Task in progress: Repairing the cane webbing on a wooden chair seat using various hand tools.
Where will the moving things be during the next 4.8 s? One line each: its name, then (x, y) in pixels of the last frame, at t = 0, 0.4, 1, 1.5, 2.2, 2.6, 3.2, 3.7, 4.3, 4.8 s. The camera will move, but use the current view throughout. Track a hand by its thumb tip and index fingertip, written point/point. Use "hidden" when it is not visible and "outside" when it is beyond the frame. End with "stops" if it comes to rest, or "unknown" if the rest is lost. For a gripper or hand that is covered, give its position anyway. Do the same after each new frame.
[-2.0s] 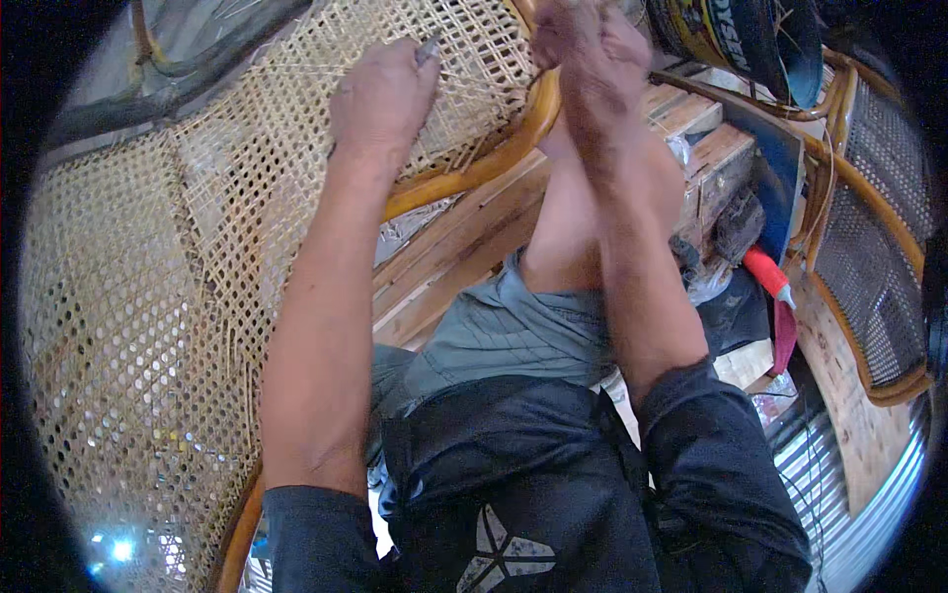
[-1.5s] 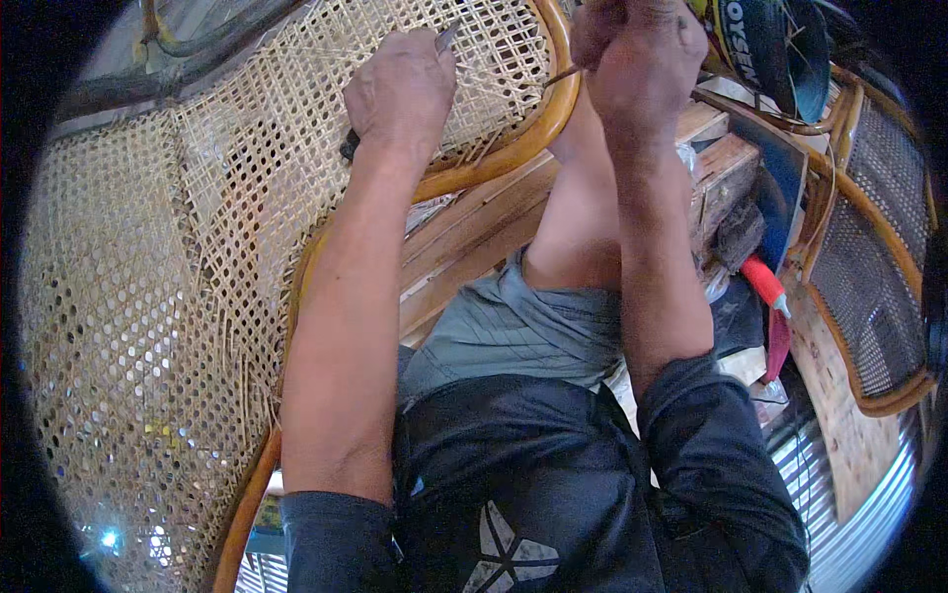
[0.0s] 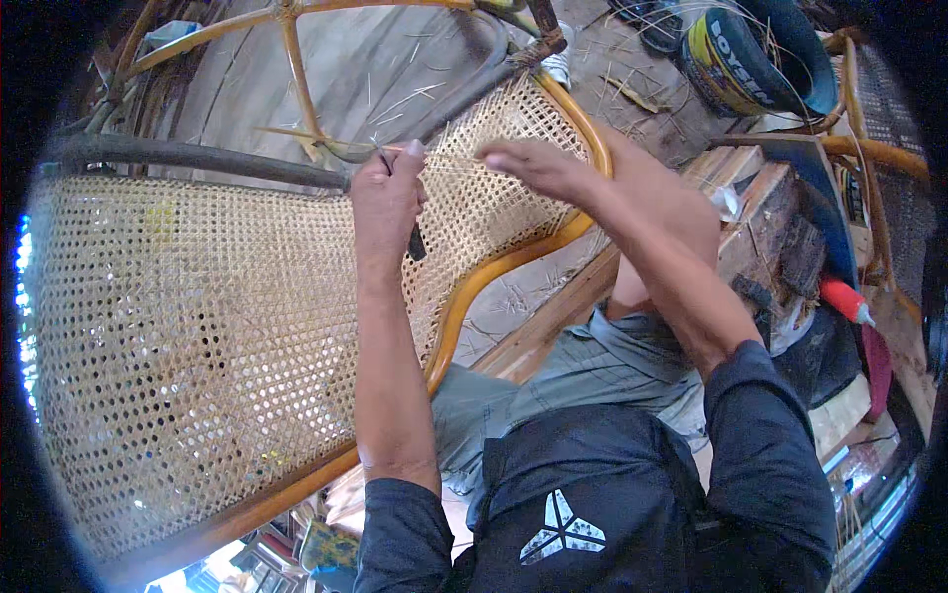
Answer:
small knife with dark handle: (406, 215) (498, 214) (495, 174) (486, 164) (492, 161) (472, 136) (498, 141) (489, 148) (488, 155) (439, 144)
long thin cane strand: (422, 153) (562, 126) (546, 174) (572, 168) (592, 168) (541, 148) (597, 188) (595, 188) (596, 187) (521, 166)
left hand: (403, 142)/(414, 160) (506, 159)/(517, 179) (502, 177)/(496, 176) (506, 164)/(503, 160) (525, 172)/(513, 164) (464, 141)/(432, 135) (517, 161)/(519, 158) (514, 164)/(511, 163) (505, 168)/(504, 161) (484, 155)/(464, 147)
right hand: (503, 152)/(498, 145) (629, 48)/(601, 41) (564, 184)/(568, 188) (560, 184)/(571, 191) (559, 194)/(568, 201) (502, 148)/(512, 154) (542, 185)/(552, 190) (541, 182)/(554, 188) (533, 184)/(541, 186) (544, 175)/(542, 171)

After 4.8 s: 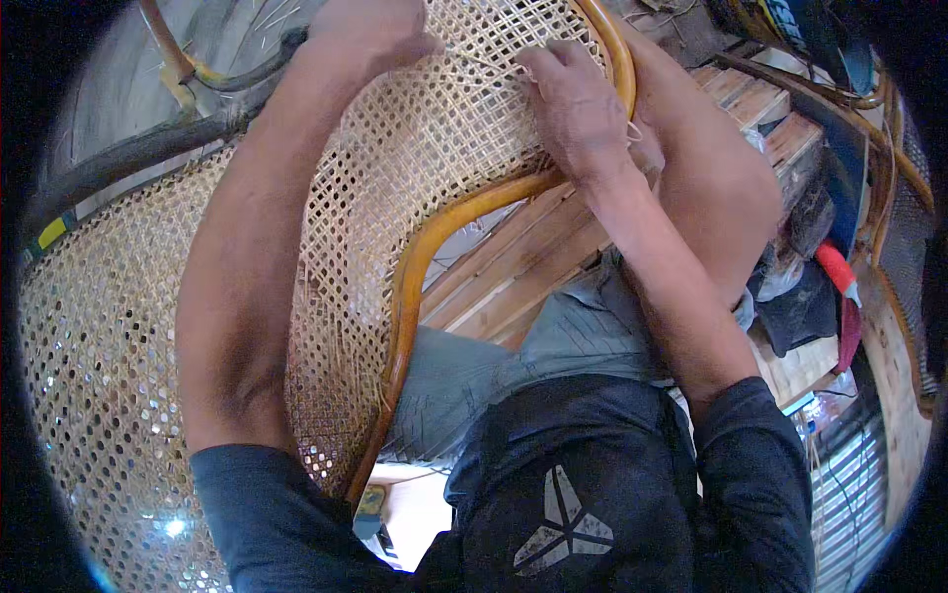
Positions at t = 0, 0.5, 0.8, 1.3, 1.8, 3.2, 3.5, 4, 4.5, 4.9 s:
wooden chair with cane webbing: (304, 237) (304, 237) (304, 237) (304, 237) (304, 237) (304, 237) (309, 249) (285, 257) (283, 267) (264, 289)
small knife with dark handle: (363, 39) (394, 39) (415, 40) hidden hidden (201, 75) (164, 90) (235, 121) (250, 156) (421, 76)
long thin cane strand: (496, 65) (467, 33) (605, 84) (595, 75) (522, 76) (410, 57) (380, 53) (352, 63) stops
left hand: (436, 48)/(402, 38) (388, 28)/(354, 34) (454, 59)/(440, 51) (469, 58)/(472, 49) (408, 33)/(379, 30) (231, 50)/(222, 51) (174, 43)/(162, 57) (244, 116)/(243, 121) (275, 123)/(268, 112) (455, 67)/(434, 50)
right hand: (533, 79)/(528, 73) (473, 43)/(477, 47) (512, 75)/(526, 82) (507, 90)/(517, 92) (526, 88)/(519, 65) (540, 74)/(541, 66) (602, 31)/(605, 19) (577, 4)/(574, 1) (578, 5)/outside (558, 6)/outside

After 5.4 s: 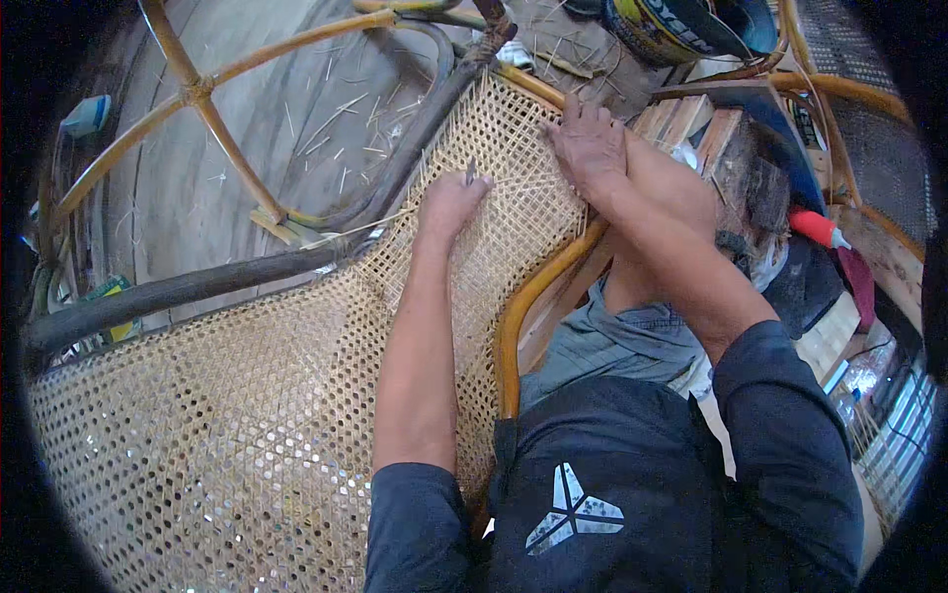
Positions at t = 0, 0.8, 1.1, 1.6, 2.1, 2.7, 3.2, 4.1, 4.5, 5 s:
small knife with dark handle: (462, 190) (421, 280) (503, 190) (444, 180) (448, 159) (452, 165) (468, 154) (445, 171) (441, 169) (395, 143)
long thin cane strand: (422, 205) (421, 190) (557, 126) (506, 175) (525, 184) (522, 184) (525, 179) (509, 180) (502, 178) (457, 159)
left hand: (489, 180)/(470, 193) (397, 233)/(418, 244) (509, 165)/(507, 182) (456, 188)/(454, 194) (477, 169)/(477, 166) (479, 174)/(477, 173) (498, 168)/(496, 169) (476, 173)/(471, 173) (479, 179)/(465, 174) (419, 150)/(385, 156)
right hand: (546, 128)/(572, 102) (472, 165)/(468, 164) (590, 59)/(574, 60) (525, 184)/(535, 187) (530, 191)/(541, 195) (523, 189)/(536, 194) (524, 187)/(531, 194) (518, 193)/(528, 196) (514, 182)/(517, 181) (470, 168)/(478, 164)

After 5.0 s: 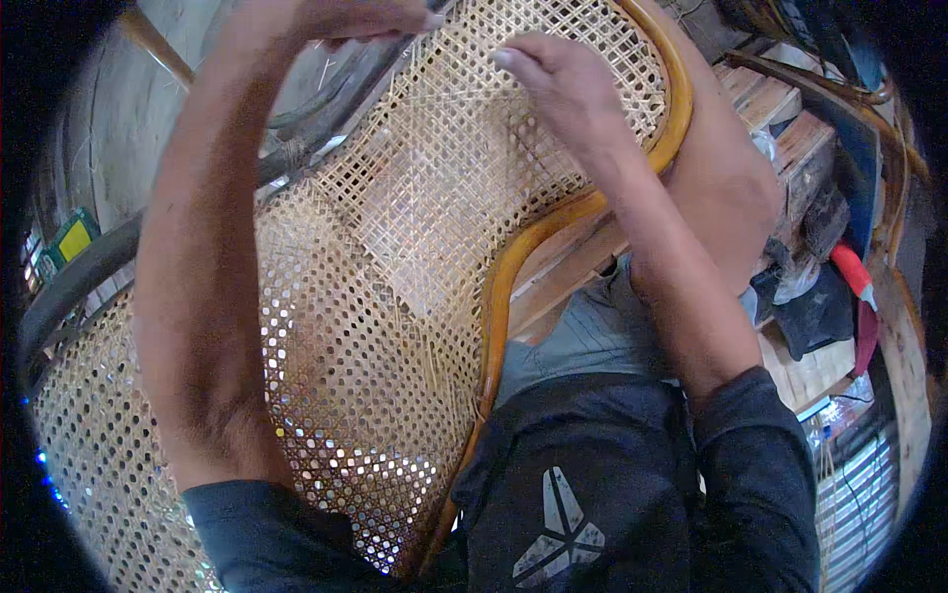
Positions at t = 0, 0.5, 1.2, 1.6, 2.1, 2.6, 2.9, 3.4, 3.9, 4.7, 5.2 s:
small knife with dark handle: (385, 18) (443, 52) (495, 37) (446, 45) (438, 64) (441, 75) (420, 72) (350, 88) (358, 89) (401, 11) (437, 76)
long thin cane strand: (474, 47) (529, 87) (539, 93) (521, 82) (548, 102) (549, 90) (510, 82) (460, 85) (463, 82) (481, 86) (488, 82)
left hand: (419, 29)/(369, 35) (475, 67)/(468, 58) (519, 74)/(521, 61) (489, 67)/(484, 60) (480, 64)/(451, 51) (491, 85)/(448, 83) (448, 80)/(414, 82) (385, 76)/(344, 88) (385, 89)/(342, 103) (440, 25)/(392, 18) (488, 82)/(446, 99)
right hand: (492, 62)/(503, 59) (532, 90)/(547, 92) (536, 96)/(551, 96) (526, 94)/(540, 82) (574, 139)/(585, 122) (596, 110)/(604, 87) (555, 81)/(568, 67) (549, 79)/(550, 73) (537, 81)/(536, 67) outside (590, 21)/outside

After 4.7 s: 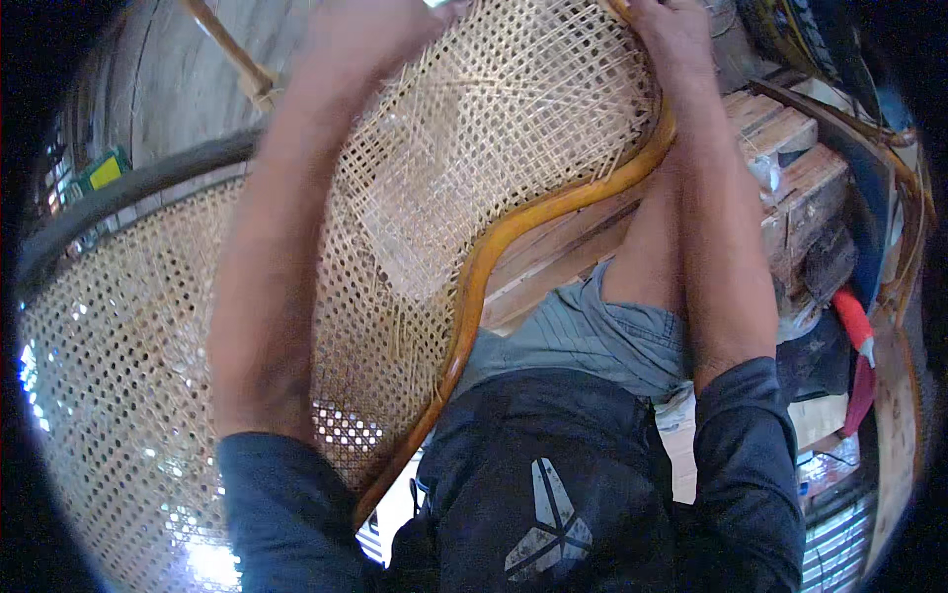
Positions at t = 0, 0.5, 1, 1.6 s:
wooden chair with cane webbing: (348, 245) (362, 241) (368, 236) (399, 235)
small knife with dark handle: (415, 12) (448, 72) (451, 67) (639, 79)
left hand: (447, 27)/(408, 17) (493, 82)/(456, 94) (485, 58)/(454, 78) (556, 62)/(499, 64)
right hand: outside (599, 32)/outside (597, 15)/outside (624, 84)/(650, 86)

